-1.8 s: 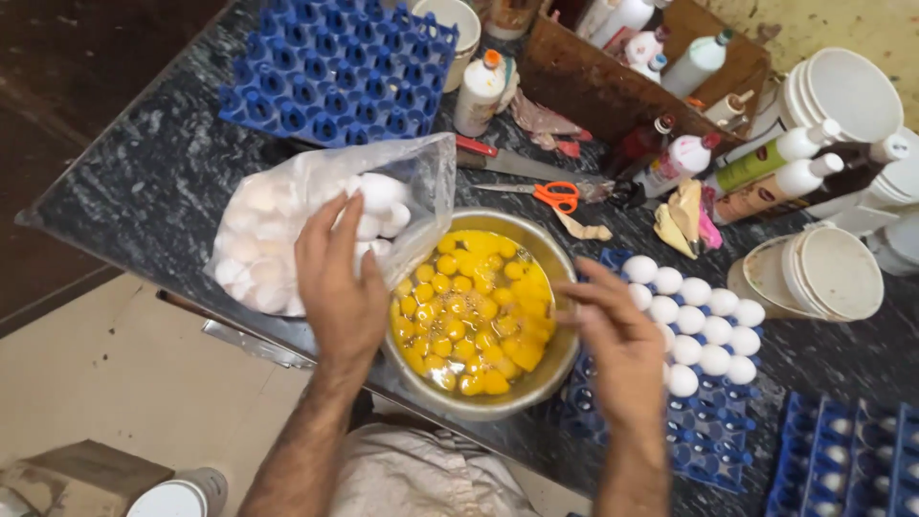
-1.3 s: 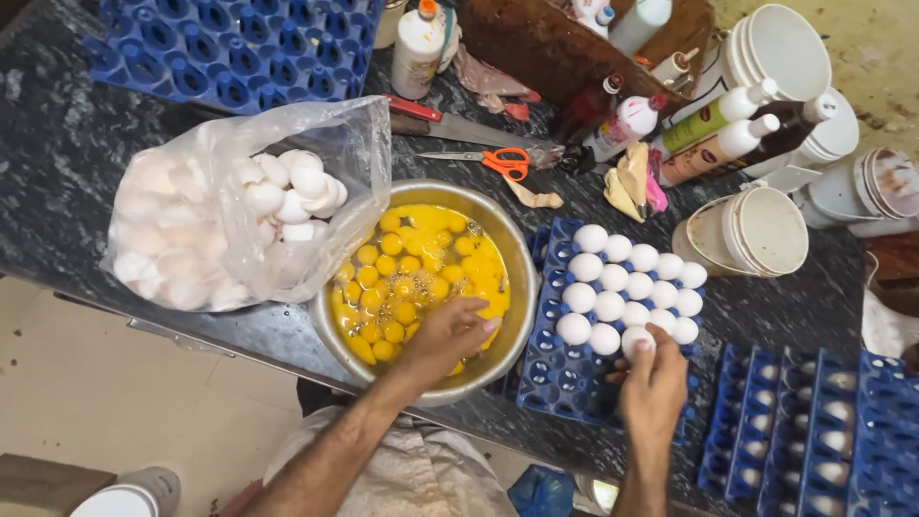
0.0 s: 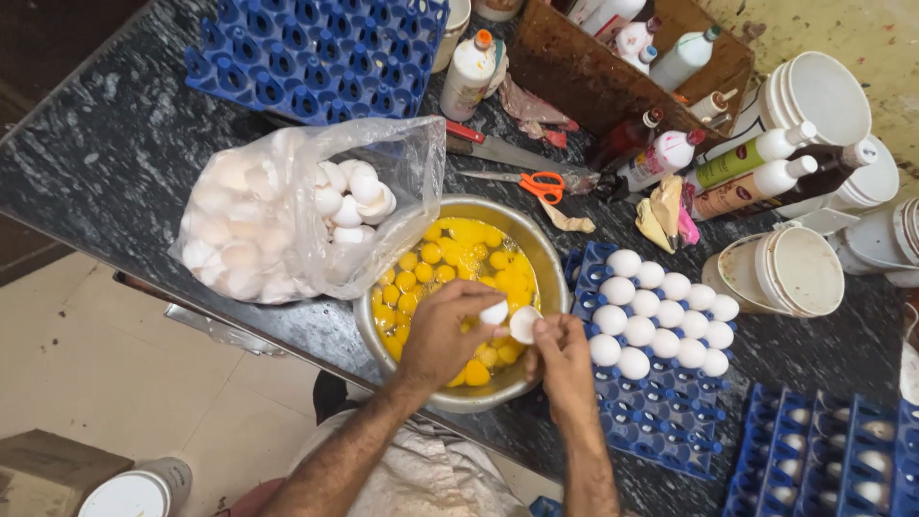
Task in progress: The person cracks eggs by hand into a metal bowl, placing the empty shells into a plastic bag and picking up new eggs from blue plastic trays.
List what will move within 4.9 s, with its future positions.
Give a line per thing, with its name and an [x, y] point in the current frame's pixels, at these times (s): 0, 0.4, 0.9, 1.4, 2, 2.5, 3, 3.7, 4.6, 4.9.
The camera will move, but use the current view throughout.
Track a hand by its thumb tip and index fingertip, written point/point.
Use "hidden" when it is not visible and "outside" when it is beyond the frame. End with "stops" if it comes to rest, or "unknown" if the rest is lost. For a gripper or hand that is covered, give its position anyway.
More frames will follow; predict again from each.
white egg: [633, 363] [635, 369] [638, 375] [524, 354] [522, 338] hidden hidden hidden hidden hidden
white egg: [603, 349] [603, 349] [603, 349] [603, 349] [603, 349] [595, 363] [590, 374] [526, 332] hidden hidden
white egg: [714, 362] [714, 362] [714, 362] [714, 362] [714, 362] [714, 362] [714, 362] [714, 362] [714, 362] [725, 380]
left hand: [500, 329]/[504, 297] [360, 254]/[354, 191] [522, 352]/[520, 331] [519, 359]/[529, 337] [502, 345]/[509, 310] [357, 262]/[340, 205] [520, 353]/[518, 333] [518, 345]/[520, 310] [359, 274]/[332, 221] [492, 332]/[490, 301]
right hand: [539, 328]/[541, 321] [594, 330]/[597, 306] [615, 382]/[633, 356] [522, 369]/[537, 335] [533, 345]/[540, 342] [577, 329]/[580, 303] [576, 378]/[601, 352] [532, 357]/[547, 318] [681, 331]/[690, 318] [714, 365]/[743, 354]

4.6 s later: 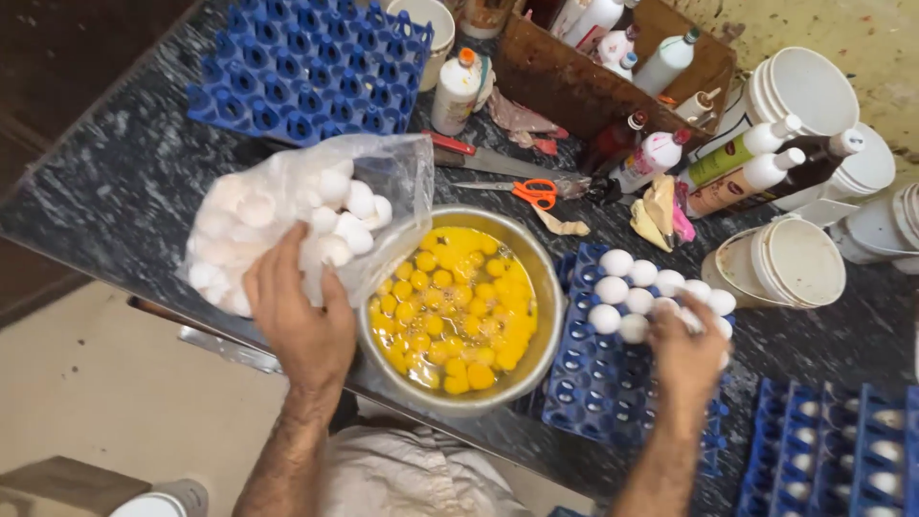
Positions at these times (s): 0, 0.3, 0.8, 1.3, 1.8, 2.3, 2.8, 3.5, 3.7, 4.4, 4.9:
clear plastic bag of eggshells: [304, 223] [304, 223] [304, 223] [304, 223] [304, 223] [304, 223] [304, 223] [256, 184] [211, 142] [325, 213] [325, 213]
white egg: [722, 356] [706, 355] [537, 366] [506, 361] [506, 327] [502, 320] [496, 315] hidden hidden hidden hidden
white egg: [677, 342] [677, 342] [677, 342] [677, 342] [677, 342] [677, 342] [677, 342] hidden hidden [675, 333] [531, 350]
left hand: [330, 273]/[298, 222] [471, 322]/[467, 292] [514, 341]/[522, 345] [502, 335]/[499, 314] [501, 332]/[510, 306] [495, 329]/[496, 296] [475, 323]/[470, 292] [224, 224]/[145, 158] [185, 207]/[84, 134] [386, 296]/[358, 244] [502, 321]/[510, 332]
right hand: [661, 310]/[670, 296] [698, 342]/[727, 330] [526, 376]/[542, 350] [505, 368]/[521, 339] [503, 341]/[511, 303] [510, 337]/[521, 300] [533, 308]/[523, 315] [377, 149]/[353, 109] [365, 117]/[317, 59] [672, 327]/[708, 324] [520, 369]/[542, 336]

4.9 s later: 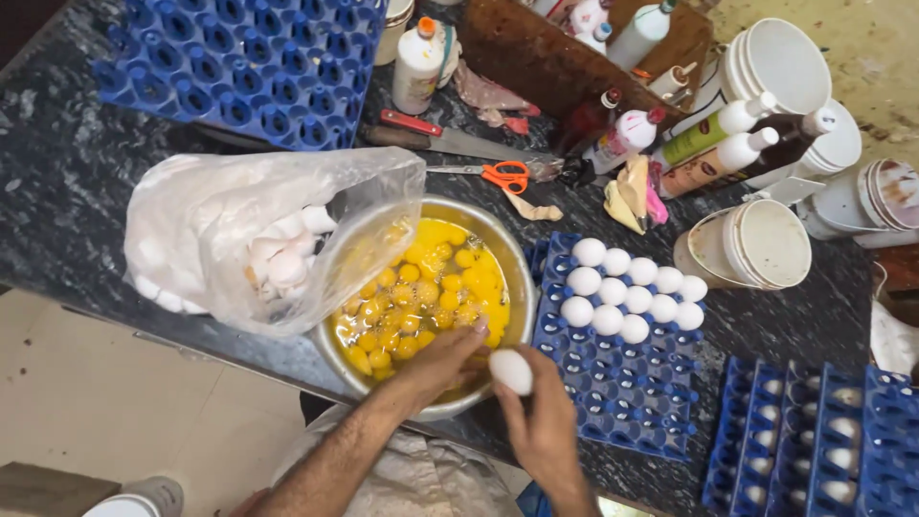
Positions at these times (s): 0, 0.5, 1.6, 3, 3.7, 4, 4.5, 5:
white egg: [510, 371] [479, 342] hidden hidden hidden hidden hidden hidden
white egg: [633, 329] [633, 329] [633, 329] [502, 327] hidden hidden hidden hidden
white egg: [607, 320] [607, 320] [607, 320] [607, 320] [607, 320] [618, 321] [505, 356] [508, 323]
left hand: [481, 331]/[491, 339] [489, 350]/[493, 312] [309, 285]/[276, 198] [482, 346]/[476, 304] [316, 290]/[300, 198] [469, 336]/[474, 293] [502, 356]/[512, 338] [481, 339]/[480, 297]
right hand: [500, 385]/[522, 349] [493, 358]/[497, 312] [507, 321]/[504, 280] [514, 344]/[526, 310] [557, 321]/[568, 296] [618, 319]/[646, 298] [500, 372]/[515, 337] [518, 342]/[535, 311]

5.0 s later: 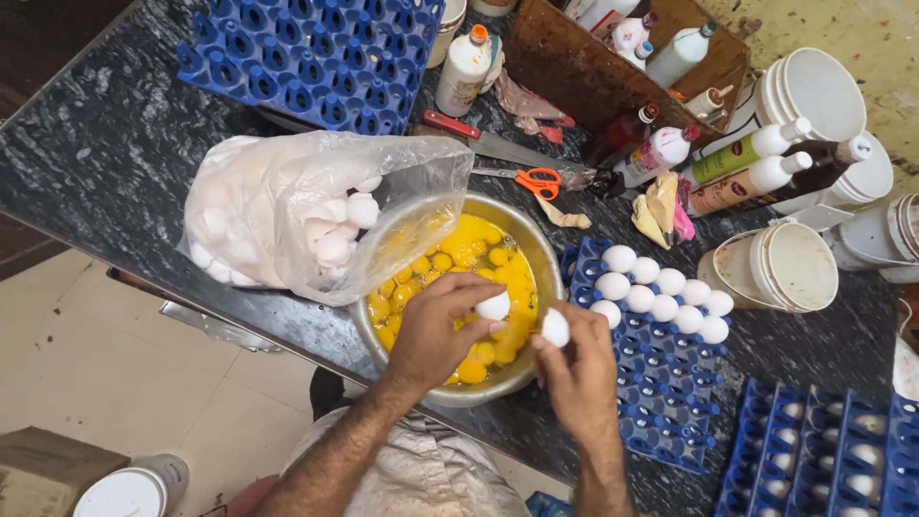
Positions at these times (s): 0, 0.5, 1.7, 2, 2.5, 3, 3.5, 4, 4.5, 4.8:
white egg: [524, 316] [471, 280] hidden hidden hidden hidden hidden hidden hidden hidden
white egg: [606, 313] [606, 313] [515, 337] [510, 330] [518, 324] hidden hidden hidden hidden hidden
white egg: [714, 329] [714, 329] [714, 329] [714, 329] [714, 329] [714, 329] [698, 321] [510, 371] [515, 345] [515, 334]
left hand: [498, 328]/[500, 288] [445, 300]/[432, 247] [513, 347]/[522, 320] [508, 340]/[510, 307] [501, 333]/[501, 300] [364, 258]/[366, 205] [480, 332]/[479, 298] [506, 344]/[519, 350] [507, 353]/[516, 321] [500, 346]/[505, 309]
right hand: [534, 335]/[552, 306] [514, 326]/[517, 305] [516, 354]/[527, 316] [512, 345]/[524, 306] [533, 350]/[541, 313] [545, 315]/[545, 283] [696, 314]/[721, 297] [511, 378]/[526, 354] [517, 363]/[535, 326] [536, 348]/[547, 329]

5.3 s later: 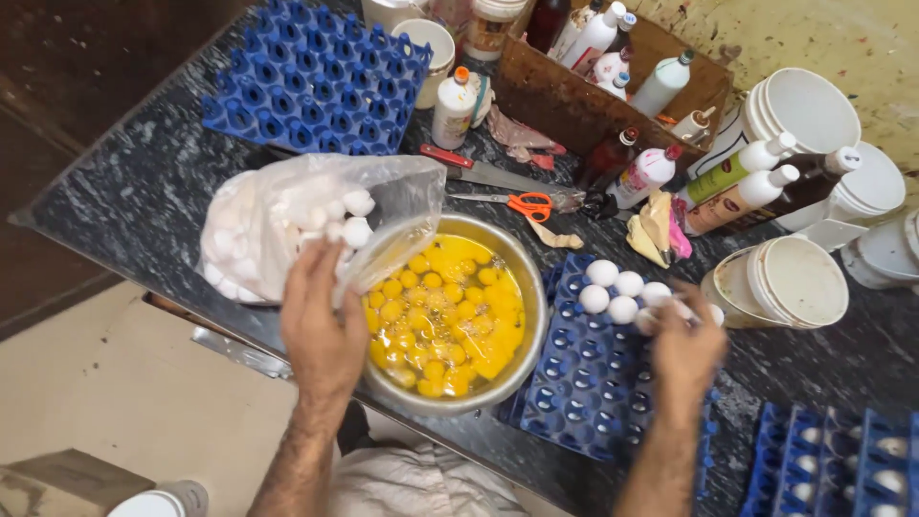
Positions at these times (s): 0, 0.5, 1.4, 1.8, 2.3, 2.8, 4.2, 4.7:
white egg: [681, 312] [599, 358] [490, 314] [489, 310] [465, 286] hidden hidden hidden
white egg: [648, 319] [648, 319] [648, 319] [648, 319] [648, 319] [657, 318] [450, 275] hidden
left hand: [348, 291]/[334, 239] [498, 339]/[496, 324] [489, 322]/[501, 301] [490, 326]/[486, 292] [440, 295]/[428, 252] [470, 323]/[459, 282] [426, 288]/[415, 241] [477, 328]/[473, 298]
right hand: [655, 300]/[663, 284] [591, 367]/[611, 340] [493, 332]/[505, 296] [505, 333]/[516, 297] [515, 307]/[511, 305] [651, 308]/[680, 293] [506, 332]/[517, 312] [628, 307]/[641, 287]

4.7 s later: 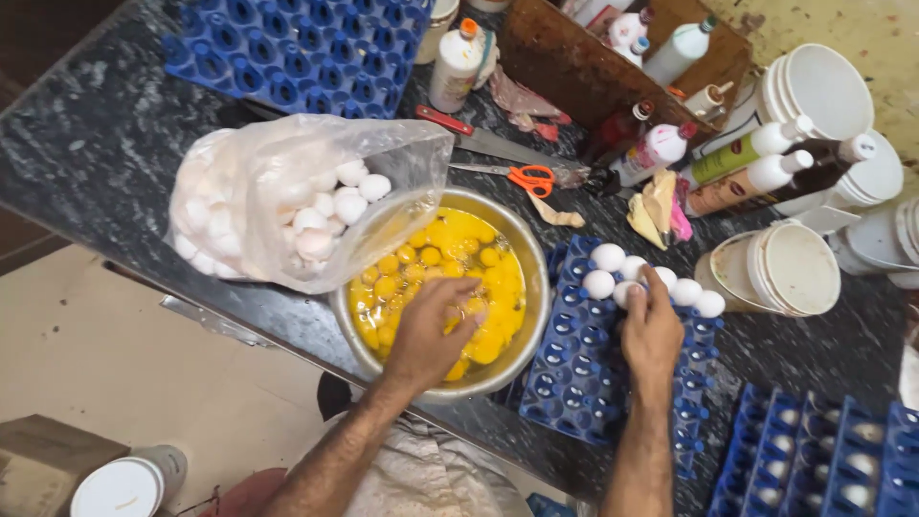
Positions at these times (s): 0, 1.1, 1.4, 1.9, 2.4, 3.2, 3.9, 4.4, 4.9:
white egg: [627, 294] [493, 306] [450, 271] hidden hidden hidden hidden hidden hidden
white egg: [599, 284] [599, 284] [599, 284] [599, 285] [512, 350] [481, 293] hidden hidden hidden
white egg: [607, 257] [607, 257] [607, 257] [607, 257] [607, 257] [607, 257] [570, 329] [502, 331] [486, 294]
left hand: [475, 313]/[470, 279] [479, 317]/[479, 284] [411, 272]/[408, 227] [465, 316]/[465, 286] [508, 348]/[516, 329] [456, 295]/[446, 254] [500, 324]/[496, 298] [505, 335]/[510, 305] [467, 303]/[456, 258]
right hand: [631, 292]/[646, 271] [514, 323]/[538, 299] [512, 308]/[516, 299] [593, 284]/[627, 259] [506, 363]/[519, 331] [509, 311]/[523, 301] [566, 330]/[576, 303] [508, 347]/[518, 307] [525, 297]/[535, 307]

